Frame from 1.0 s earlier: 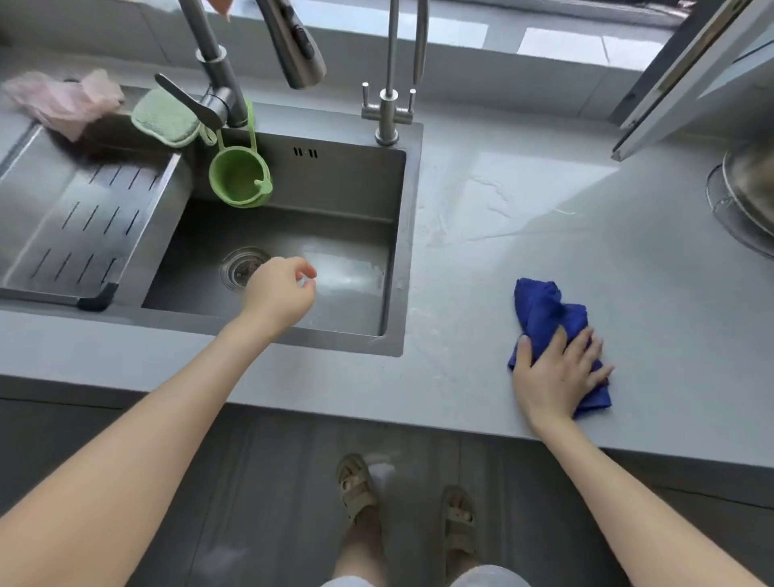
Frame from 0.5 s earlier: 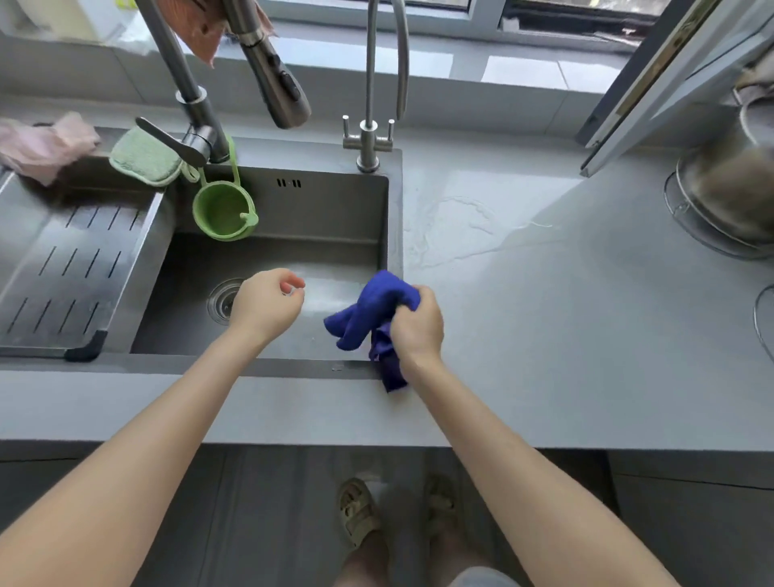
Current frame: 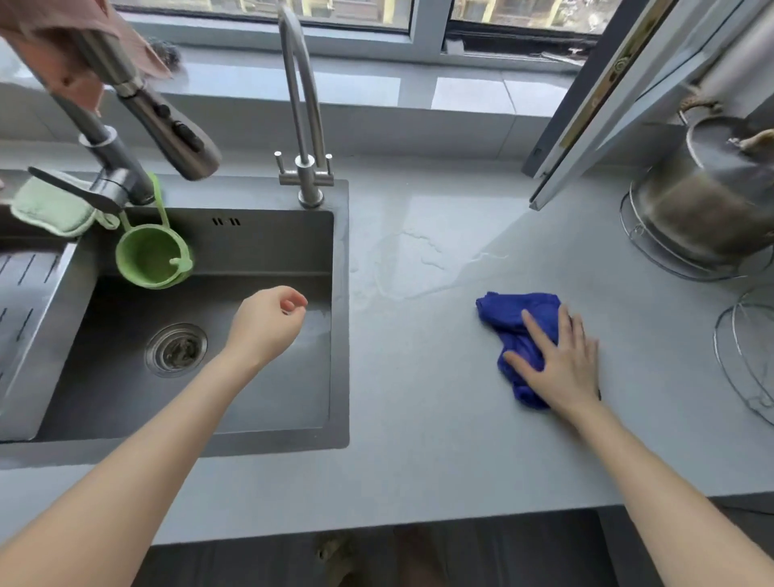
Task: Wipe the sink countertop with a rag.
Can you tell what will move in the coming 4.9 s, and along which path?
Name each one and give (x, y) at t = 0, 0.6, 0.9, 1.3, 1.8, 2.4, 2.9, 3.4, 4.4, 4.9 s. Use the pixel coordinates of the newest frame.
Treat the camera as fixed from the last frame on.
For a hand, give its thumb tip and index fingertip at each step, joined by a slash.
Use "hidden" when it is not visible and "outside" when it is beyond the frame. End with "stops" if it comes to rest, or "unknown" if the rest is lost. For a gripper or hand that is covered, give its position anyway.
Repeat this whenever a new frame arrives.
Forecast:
blue rag: (525, 336) (395, 257) (302, 285) (444, 182) (342, 259) (538, 301) (210, 424) (411, 382) (389, 225) (249, 194)
left hand: (296, 304)/(305, 302) (285, 272)/(292, 269) (252, 266)/(261, 261) (248, 256)/(255, 253) (242, 259)/(250, 257) (208, 287)/(222, 283) (153, 334)/(172, 330) (210, 309)/(225, 308) (226, 258)/(238, 258) (172, 268)/(186, 265)
right hand: (510, 350)/(526, 319) (393, 264)/(384, 247) (312, 281)/(290, 279) (442, 188)/(442, 168) (342, 259)/(326, 265) (537, 322)/(534, 303) (229, 431)/(204, 405) (429, 386)/(453, 351) (372, 237)/(383, 221) (244, 202)/(250, 179)

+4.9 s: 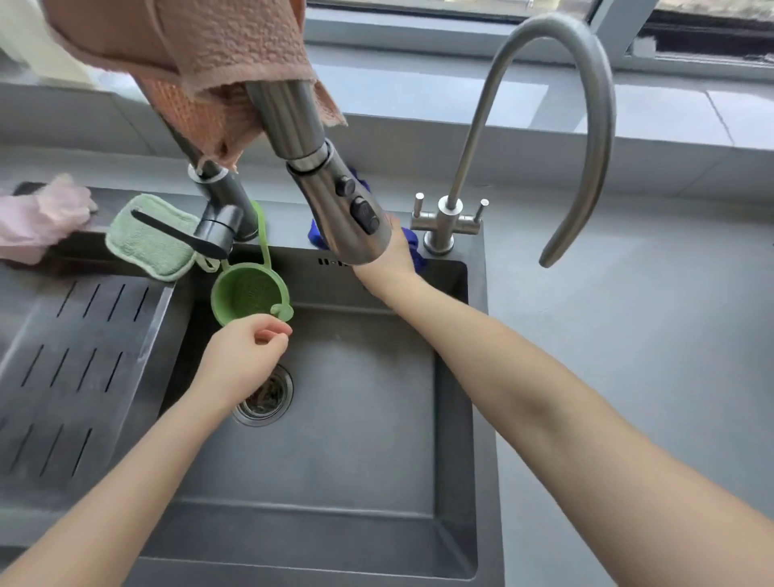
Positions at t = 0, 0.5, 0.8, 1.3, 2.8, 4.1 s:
blue rag: (368, 238) (553, 333) (554, 290) (568, 452) (530, 355) outside
left hand: (279, 336)/(295, 332) (316, 328)/(330, 325) (344, 314)/(356, 313) (404, 307)/(415, 308) (480, 301)/(489, 292) outside/(229, 562)
right hand: (357, 244)/(365, 214) (558, 317)/(568, 290) (521, 270)/(544, 234) (550, 466)/(532, 421) (484, 368)/(474, 329) outside/(260, 567)

